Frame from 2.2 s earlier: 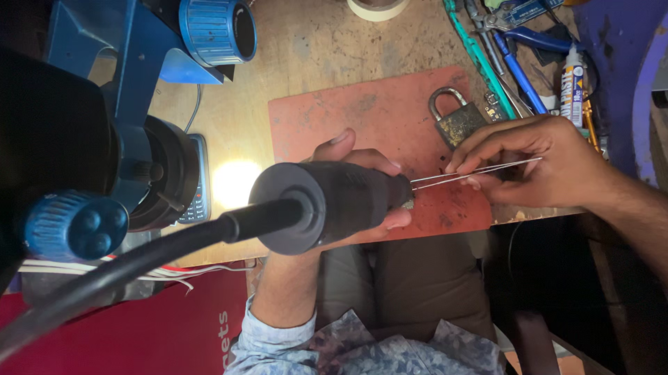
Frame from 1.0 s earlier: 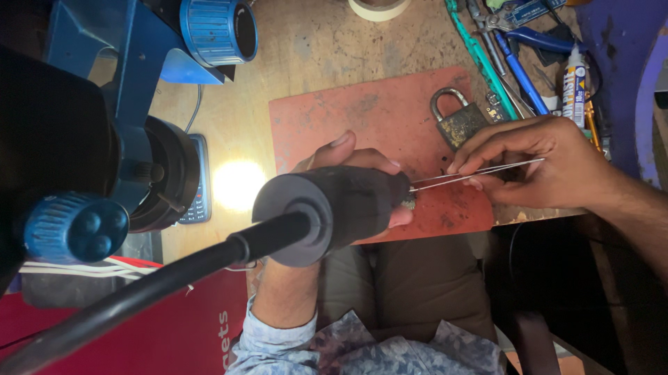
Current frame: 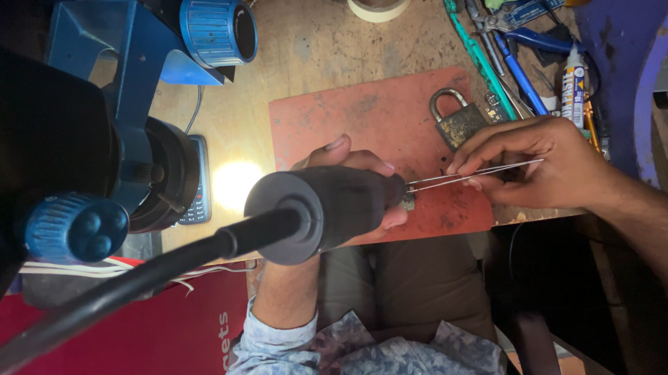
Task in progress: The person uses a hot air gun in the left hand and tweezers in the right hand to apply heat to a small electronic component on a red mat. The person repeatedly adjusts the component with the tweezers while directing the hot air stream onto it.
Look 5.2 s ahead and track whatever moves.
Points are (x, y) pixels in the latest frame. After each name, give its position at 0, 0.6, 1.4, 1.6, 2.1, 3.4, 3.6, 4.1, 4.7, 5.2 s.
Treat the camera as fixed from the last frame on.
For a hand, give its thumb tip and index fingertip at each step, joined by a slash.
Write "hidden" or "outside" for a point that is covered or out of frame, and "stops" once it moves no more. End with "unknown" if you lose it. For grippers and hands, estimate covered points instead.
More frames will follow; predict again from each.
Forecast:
black hot air gun: (326, 208) (331, 209) (313, 198) (327, 220) (329, 193) (321, 193) (324, 194) (330, 195) (335, 205) (330, 201)
left hand: (389, 228)/(348, 142) (408, 229)/(354, 138) (397, 215)/(350, 149) (411, 216)/(373, 176) (420, 223)/(390, 178) (407, 206)/(381, 170) (410, 206)/(384, 171) (409, 200)/(383, 171) (412, 210)/(389, 181) (410, 210)/(386, 180)

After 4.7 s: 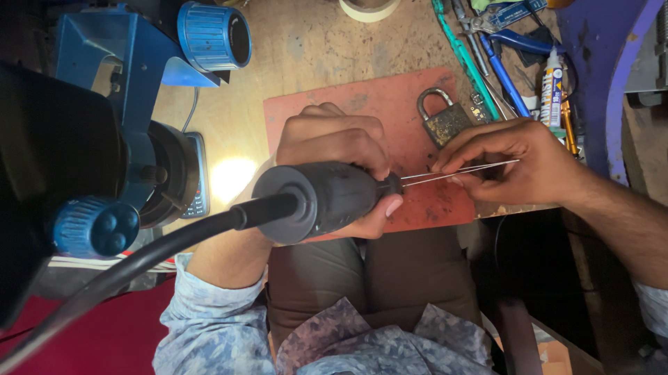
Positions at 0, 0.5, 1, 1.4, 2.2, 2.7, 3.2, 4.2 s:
black hot air gun: (323, 198) (318, 194) (317, 190) (316, 197) (323, 203) (324, 206) (325, 209) (328, 213)

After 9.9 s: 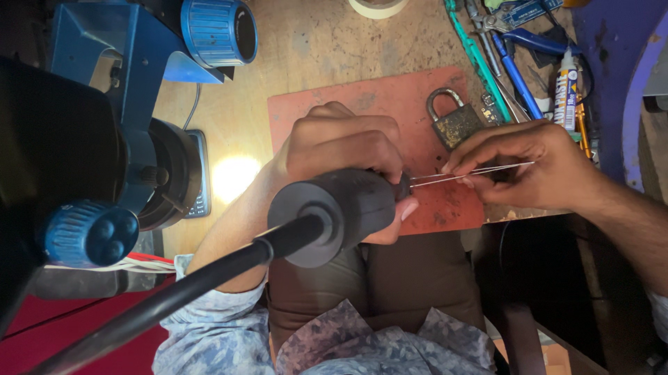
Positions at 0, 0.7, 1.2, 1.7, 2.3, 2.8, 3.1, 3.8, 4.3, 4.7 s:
black hot air gun: (334, 211) (335, 212) (333, 210) (333, 202) (333, 206) (334, 209) (334, 209) (313, 215) (294, 237) (306, 242)
left hand: (405, 204)/(384, 178) (404, 208)/(385, 181) (402, 207)/(383, 179) (405, 197)/(384, 169) (408, 203)/(383, 170) (404, 209)/(382, 181) (403, 209)/(380, 181) (423, 210)/(339, 143) (390, 242)/(281, 133) (392, 248)/(319, 177)

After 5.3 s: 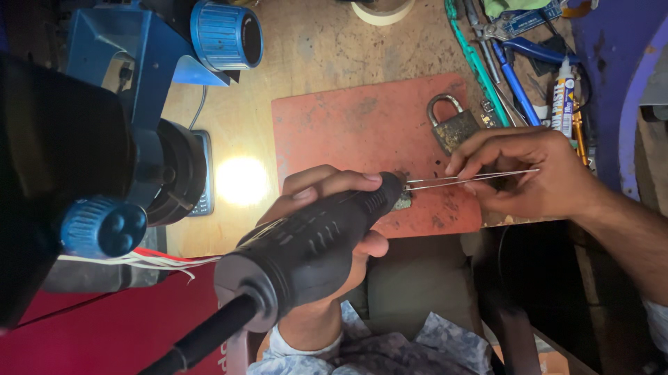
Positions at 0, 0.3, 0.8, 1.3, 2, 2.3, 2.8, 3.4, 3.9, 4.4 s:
black hot air gun: (307, 248) (307, 247) (310, 247) (324, 244) (328, 240) (332, 235) (333, 238) stops
left hand: (394, 255)/(322, 185) (395, 251)/(324, 189) (399, 253)/(325, 189) (403, 253)/(335, 191) (408, 246)/(339, 190) (410, 240)/(346, 183) (414, 249)/(349, 185) (413, 249)/(344, 185) stops

